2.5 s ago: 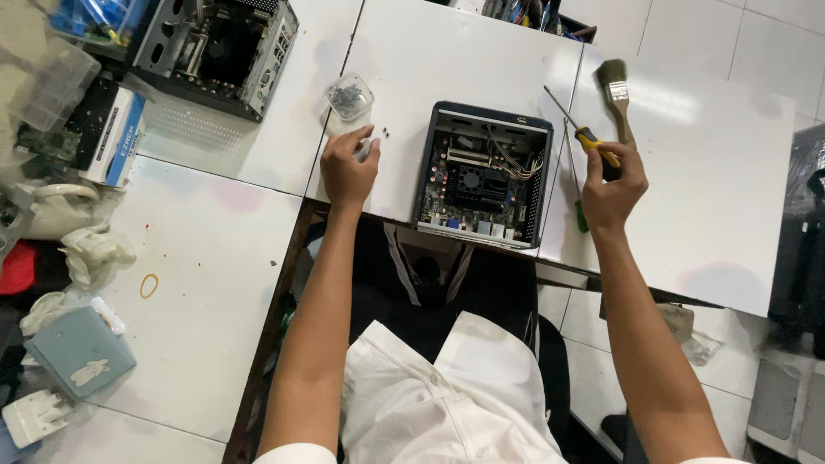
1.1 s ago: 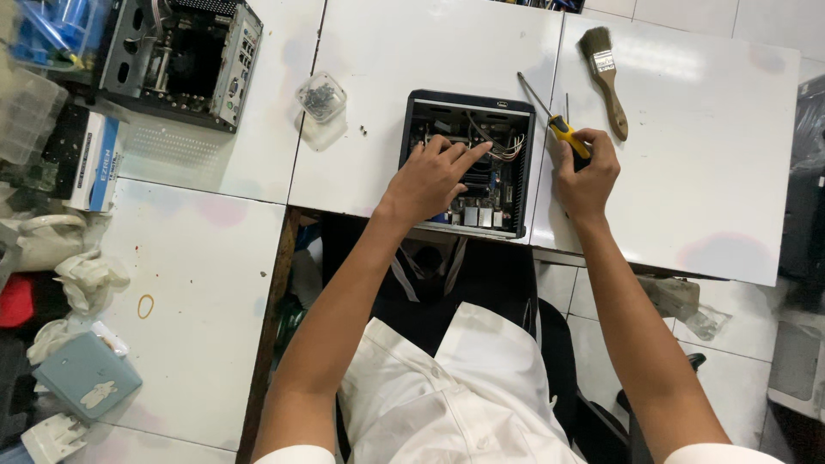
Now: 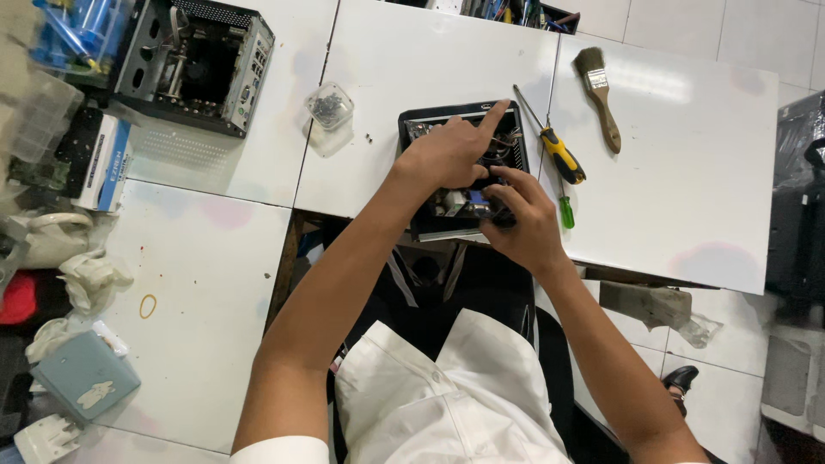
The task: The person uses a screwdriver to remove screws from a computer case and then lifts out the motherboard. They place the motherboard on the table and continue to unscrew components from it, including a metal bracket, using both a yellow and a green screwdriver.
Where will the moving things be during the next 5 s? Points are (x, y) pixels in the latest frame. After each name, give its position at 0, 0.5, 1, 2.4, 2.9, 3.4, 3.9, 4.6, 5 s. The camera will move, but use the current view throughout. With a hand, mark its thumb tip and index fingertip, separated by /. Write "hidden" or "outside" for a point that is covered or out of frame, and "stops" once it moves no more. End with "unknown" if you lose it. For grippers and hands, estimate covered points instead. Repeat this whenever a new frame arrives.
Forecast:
black motherboard: (467, 180) (491, 145) (500, 100) (394, 61) (413, 62) (391, 67) (414, 64) (390, 66) (410, 67)
left hand: (482, 177)/(500, 102) (474, 168)/(436, 83) (464, 153)/(457, 105) (397, 93)/(388, 78) (413, 105)/(413, 97) (379, 97)/(382, 90) (405, 98)/(404, 80) (374, 96)/(377, 82) (399, 100)/(397, 84)
right hand: (484, 214)/(484, 193) (534, 166)/(540, 159) (504, 92)/(498, 95) (417, 164)/(430, 151) (420, 145)/(423, 147) (460, 152)/(463, 148) (410, 152)/(417, 155) (461, 166)/(462, 157) (407, 159)/(412, 158)

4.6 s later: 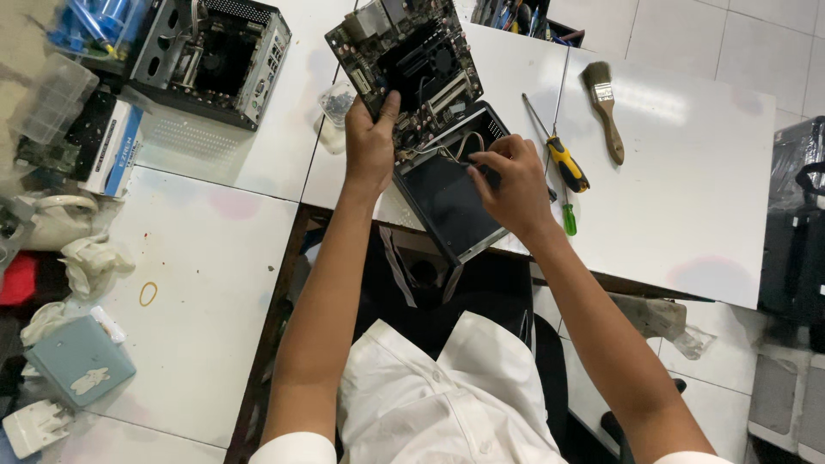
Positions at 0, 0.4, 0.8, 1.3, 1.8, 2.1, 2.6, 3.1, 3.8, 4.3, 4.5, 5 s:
black motherboard: (406, 67) (427, 68) (391, 69) (418, 71) (377, 104) (331, 126) (251, 150) (329, 195) (445, 208) (461, 175) (465, 175) (470, 170)
black mini computer case: (464, 183) (464, 183) (464, 183) (464, 183) (464, 183) (464, 183) (465, 175) (480, 145) (453, 80) (216, 170) (200, 190) (211, 195)
left hand: (389, 96)/(393, 83) (415, 100)/(413, 85) (374, 87)/(378, 76) (403, 108)/(404, 99) (359, 138)/(362, 129) (308, 153)/(311, 140) (236, 173)/(233, 161) (303, 215)/(309, 220) (444, 171)/(441, 169) (440, 176)/(421, 168) (448, 178)/(440, 163) (445, 178)/(441, 166)
right hand: (470, 168)/(472, 160) (420, 158)/(424, 156) (465, 162)/(467, 166) (412, 177)/(412, 167) (410, 198)/(411, 196) (443, 156)/(448, 146) (425, 240)/(432, 218) (452, 222)/(461, 206) (436, 182)/(439, 160) (266, 252)/(258, 244) (250, 256)/(236, 252) (256, 253)/(238, 243)

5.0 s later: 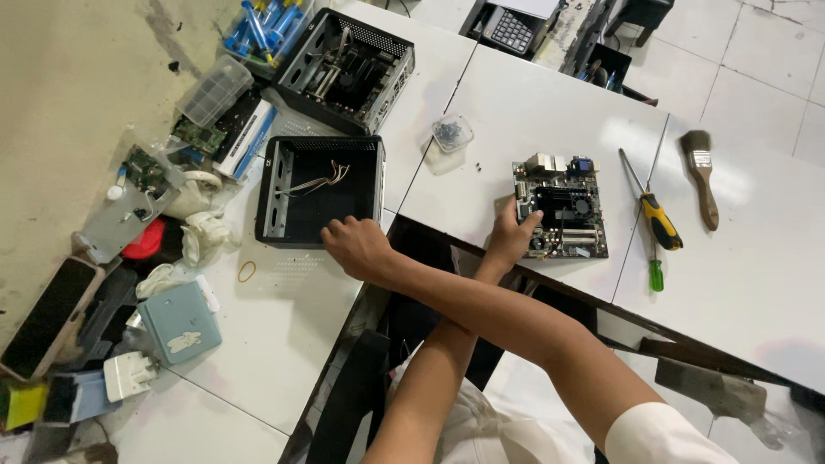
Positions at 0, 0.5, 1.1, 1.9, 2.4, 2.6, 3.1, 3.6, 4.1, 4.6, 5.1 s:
black motherboard: (561, 209) (553, 199) (599, 159) (580, 204) stops
yellow and black screwdriver: (650, 202) (649, 203) (642, 197) (654, 197) (673, 211) (685, 198) (676, 183) (628, 212) (624, 210) (616, 205) (604, 202)
left hand: (536, 213)/(530, 201) (538, 203)/(519, 183) (583, 191)/(612, 163) (580, 265)/(595, 249) (547, 198)/(544, 172) (550, 204)/(542, 168) (562, 220)/(565, 200) (562, 217)/(565, 207) (561, 217)/(565, 207) (559, 218)/(563, 201) (566, 200)/(534, 155)
right hand: (347, 252)/(334, 240) (648, 204)/(654, 197) (657, 239)/(675, 216) (670, 232)/(687, 215) (724, 239)/(712, 231) (735, 201)/(730, 208) (707, 169)/(715, 165) (650, 201)/(653, 194) (648, 198)/(650, 191) (620, 197)/(635, 195) (600, 203)/(631, 205)

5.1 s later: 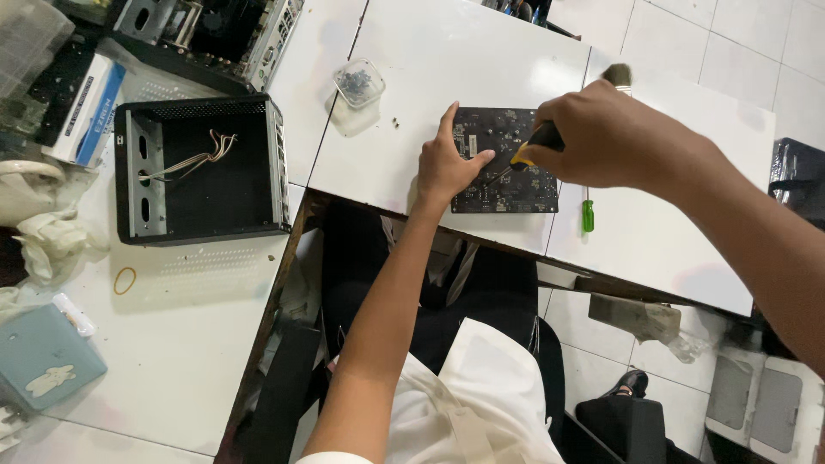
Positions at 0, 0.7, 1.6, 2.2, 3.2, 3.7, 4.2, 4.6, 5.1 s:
yellow and black screwdriver: (526, 153) (522, 163) (549, 164) (561, 148) stops
green screwdriver: (586, 202) (586, 202) (586, 202) (586, 202) (687, 162) (574, 154) (564, 151) (559, 154) (508, 153)
left hand: (491, 152)/(454, 104) (491, 149)/(451, 99) (490, 149)/(455, 102) (490, 151)/(463, 106) (491, 160)/(474, 113) (493, 174)/(479, 115) (491, 175)/(478, 117) (493, 174)/(480, 118) (490, 174)/(482, 123)
right hand: (522, 155)/(555, 153) (530, 165)/(514, 160) (551, 151)/(567, 155) (560, 173)/(573, 145) (705, 157)/(700, 155) (586, 144)/(583, 146) (577, 140)/(575, 142) (553, 153)/(553, 159) (542, 151)/(511, 152)

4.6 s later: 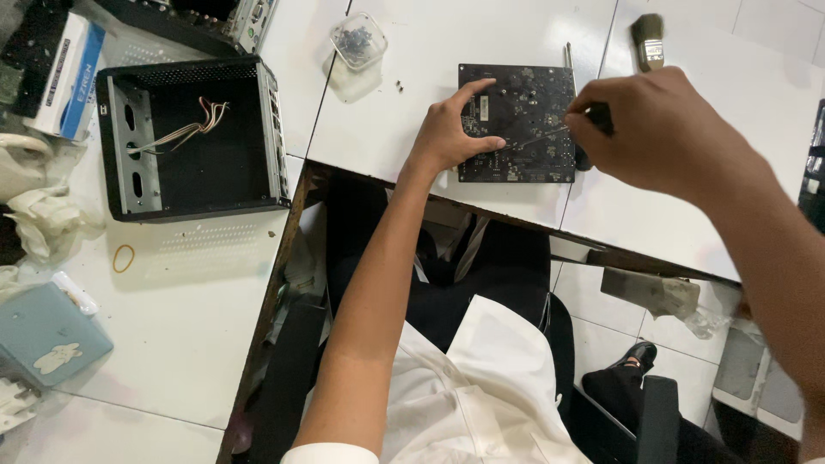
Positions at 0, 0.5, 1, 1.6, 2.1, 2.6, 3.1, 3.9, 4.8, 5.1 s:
black motherboard: (517, 124) (515, 123) (507, 115) (503, 107) (496, 109) (507, 106) (505, 115) stops
green screwdriver: (583, 119) (526, 119) (545, 111) (555, 91) (539, 104) (540, 76) (570, 105) (558, 99) (562, 115) (559, 112)
left hand: (506, 143)/(493, 80) (503, 143)/(495, 86) (481, 135)/(467, 86) (539, 121)/(549, 119) (536, 127)/(537, 113) (531, 127)/(524, 111) (494, 136)/(446, 113) stops
right hand: (576, 118)/(574, 125) (563, 115)/(527, 118) (557, 100)/(550, 120) (578, 12)/outside (515, 100)/(549, 64) (534, 76)/(538, 86) (566, 96)/(574, 103) (555, 105)/(555, 109) (570, 97)/(558, 88) (554, 94)/(551, 96)

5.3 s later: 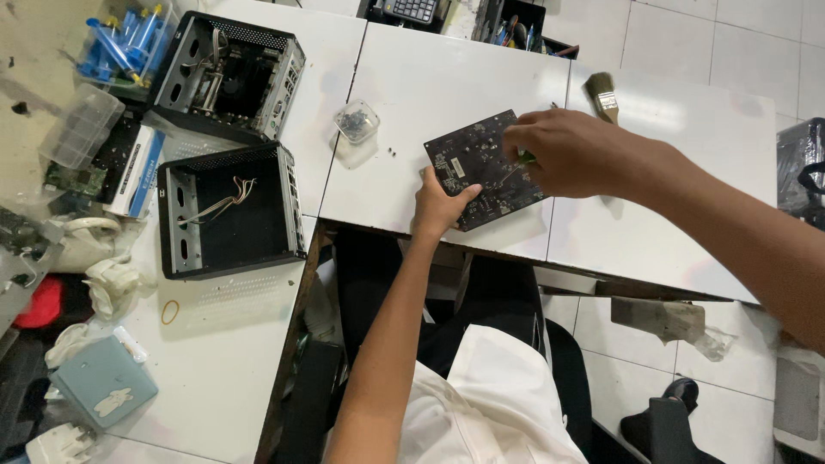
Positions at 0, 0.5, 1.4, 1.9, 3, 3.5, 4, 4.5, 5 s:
green screwdriver: (525, 159) (525, 158) (522, 158) (528, 151) (528, 155) (527, 156) (546, 138) (506, 194) (508, 190)
left hand: (474, 183)/(437, 172) (480, 181)/(449, 170) (478, 182)/(456, 169) (478, 181)/(456, 171) (478, 182)/(458, 173) (478, 181)/(456, 172) (478, 182)/(455, 171) (484, 182)/(455, 176) (480, 179)/(444, 166)
right hand: (528, 164)/(518, 157) (527, 150)/(513, 135) (501, 156)/(520, 160) (535, 159)/(518, 150) (510, 159)/(517, 158) (514, 157)/(515, 155) (548, 144)/(538, 138) (491, 197)/(490, 184) (492, 197)/(487, 185)

